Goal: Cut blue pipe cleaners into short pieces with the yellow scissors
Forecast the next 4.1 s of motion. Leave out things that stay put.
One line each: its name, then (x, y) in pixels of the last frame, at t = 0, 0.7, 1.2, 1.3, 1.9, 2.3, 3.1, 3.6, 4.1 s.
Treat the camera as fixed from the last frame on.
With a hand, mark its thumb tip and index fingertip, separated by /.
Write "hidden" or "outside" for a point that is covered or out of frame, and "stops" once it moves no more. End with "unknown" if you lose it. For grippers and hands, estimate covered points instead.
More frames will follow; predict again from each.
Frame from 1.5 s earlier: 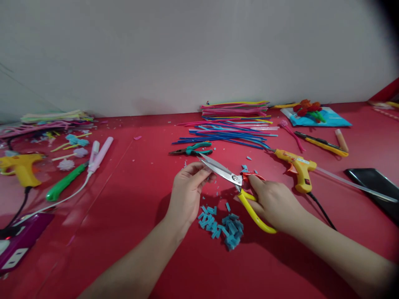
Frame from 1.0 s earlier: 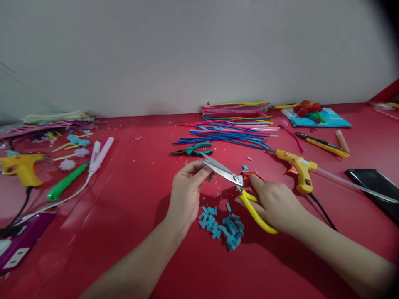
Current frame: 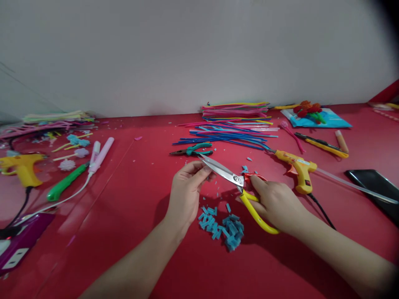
yellow-handled scissors: (241, 184) (255, 169) (259, 170) (271, 158) (259, 165) (252, 181) (250, 184) (249, 193) (248, 193)
short blue pipe cleaner piece: (206, 164) (239, 188) (247, 189) hidden hidden hidden hidden hidden hidden
short blue pipe cleaner piece: (228, 208) (228, 208) (228, 208) (228, 208) (231, 210) (237, 193) (229, 181) (218, 173) (217, 173)
left hand: (189, 168)/(189, 166) (217, 191)/(219, 194) (216, 193)/(215, 196) (205, 183)/(206, 188) (208, 204)/(214, 206) (212, 193)/(214, 195) (207, 184)/(207, 184) (196, 175)/(195, 176) (194, 175)/(194, 176)
right hand: (224, 195)/(232, 191) (224, 184)/(228, 196) (231, 183)/(233, 186) (240, 172)/(243, 175) (240, 173)/(243, 174) (227, 189)/(231, 192) (223, 201)/(227, 200) (230, 212)/(232, 212) (232, 214)/(235, 213)

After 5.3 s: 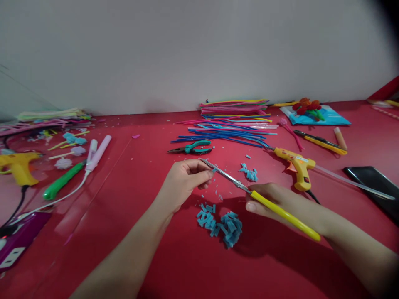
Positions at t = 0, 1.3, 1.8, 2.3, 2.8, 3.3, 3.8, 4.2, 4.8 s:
yellow-handled scissors: (248, 190) (250, 174) (246, 179) (242, 181) (243, 181) (243, 182) (244, 178) (257, 169) (248, 177)
short blue pipe cleaner piece: (214, 170) (235, 190) (227, 175) (208, 161) (207, 161) (206, 161) (211, 163) (241, 192) (235, 191)
left hand: (191, 172)/(191, 174) (218, 193)/(215, 195) (206, 178)/(205, 177) (190, 168)/(191, 166) (190, 168)/(191, 166) (189, 168)/(191, 165) (191, 168)/(193, 166) (219, 195)/(220, 201) (217, 194)/(217, 194)
right hand: (230, 212)/(239, 211) (220, 189)/(222, 189) (217, 193)/(227, 188) (222, 194)/(232, 187) (224, 193)/(233, 186) (225, 191)/(235, 188) (227, 188)/(236, 186) (222, 186)/(220, 188) (219, 191)/(224, 192)

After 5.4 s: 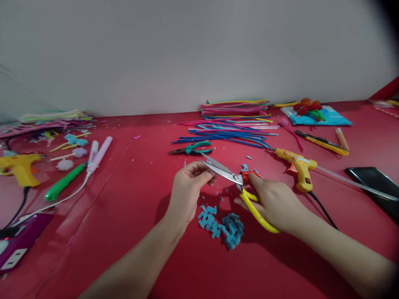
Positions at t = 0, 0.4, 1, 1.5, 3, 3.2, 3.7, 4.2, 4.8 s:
yellow-handled scissors: (240, 183) (240, 183) (241, 183) (247, 177) (241, 182) (241, 182) (241, 183) (241, 182) (258, 168)
short blue pipe cleaner piece: (208, 163) (208, 162) (208, 164) (220, 170) (209, 162) (208, 162) (208, 163) (208, 163) (240, 189)
left hand: (192, 172)/(193, 170) (191, 172)/(192, 170) (191, 171)/(192, 168) (201, 176)/(200, 174) (191, 170)/(192, 168) (191, 170)/(192, 168) (190, 169)/(191, 167) (190, 170)/(191, 166) (218, 192)/(220, 193)
right hand: (220, 196)/(230, 189) (221, 195)/(230, 190) (222, 194)/(232, 189) (223, 188)/(228, 188) (220, 197)/(228, 188) (221, 197)/(231, 190) (222, 195)/(230, 189) (221, 195)/(232, 190) (223, 185)/(222, 186)

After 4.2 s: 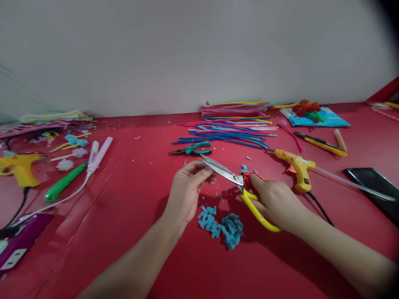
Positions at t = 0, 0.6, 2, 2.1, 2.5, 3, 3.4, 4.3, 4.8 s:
yellow-handled scissors: (241, 183) (256, 169) (240, 183) (239, 183) (238, 184) (238, 184) (238, 183) (250, 176) (247, 181)
short blue pipe cleaner piece: (208, 164) (240, 190) (211, 166) (209, 163) (208, 162) (207, 163) (207, 164) (240, 193) (239, 196)
left hand: (190, 170)/(191, 166) (218, 192)/(220, 193) (195, 172)/(195, 171) (191, 170)/(193, 170) (189, 169)/(190, 167) (188, 168)/(189, 164) (188, 169)/(189, 164) (219, 198)/(217, 197) (218, 199)/(216, 197)
right hand: (221, 195)/(231, 191) (222, 186)/(221, 186) (218, 198)/(225, 189) (218, 198)/(225, 188) (219, 197)/(225, 189) (220, 195)/(227, 190) (220, 195)/(230, 192) (222, 192)/(224, 190) (221, 194)/(225, 195)

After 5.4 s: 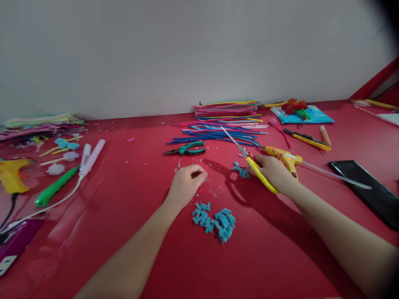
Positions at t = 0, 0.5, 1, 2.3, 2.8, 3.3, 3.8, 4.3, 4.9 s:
yellow-handled scissors: (247, 155) (248, 157) (241, 163) (233, 177) (236, 178) (230, 178) stops
short blue pipe cleaner piece: hidden hidden (208, 206) (226, 188) (227, 189) (202, 163) (199, 160) stops
left hand: (185, 173)/(184, 181) (187, 196)/(194, 199) (182, 202)/(188, 207) (204, 189)/(203, 189) (207, 191)/(207, 192) (184, 169)/(184, 166) (181, 167)/(180, 165) stops
right hand: (229, 166)/(233, 170) (228, 167)/(236, 171) (221, 174)/(233, 177) (210, 189)/(211, 190) (212, 189)/(217, 189) (209, 193)/(219, 184) (210, 191)/(220, 186) (210, 191)/(220, 187) (209, 192)/(222, 189)

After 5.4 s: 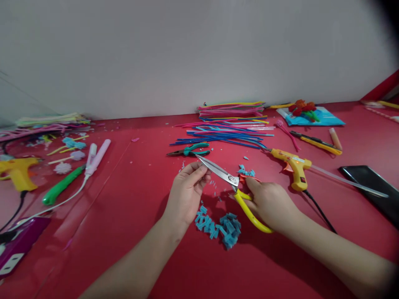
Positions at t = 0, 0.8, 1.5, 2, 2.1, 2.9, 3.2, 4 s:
yellow-handled scissors: (236, 184) (249, 171) (235, 182) (233, 184) (233, 184) (233, 183) (233, 183) (249, 170)
short blue pipe cleaner piece: (203, 164) (239, 192) (204, 164) (201, 163) (201, 163) (200, 162) (200, 161) (239, 190)
left hand: (184, 168)/(184, 166) (219, 195)/(218, 196) (185, 170)/(184, 167) (182, 170)/(183, 167) (182, 170)/(183, 167) (182, 170)/(183, 166) (182, 169)/(183, 166) (216, 192)/(218, 192)
right hand: (216, 194)/(228, 193) (217, 188)/(221, 191) (215, 196)/(225, 190) (211, 198)/(224, 192) (212, 198)/(225, 192) (214, 195)/(224, 192) (215, 194)/(225, 192) (218, 185)/(220, 190)

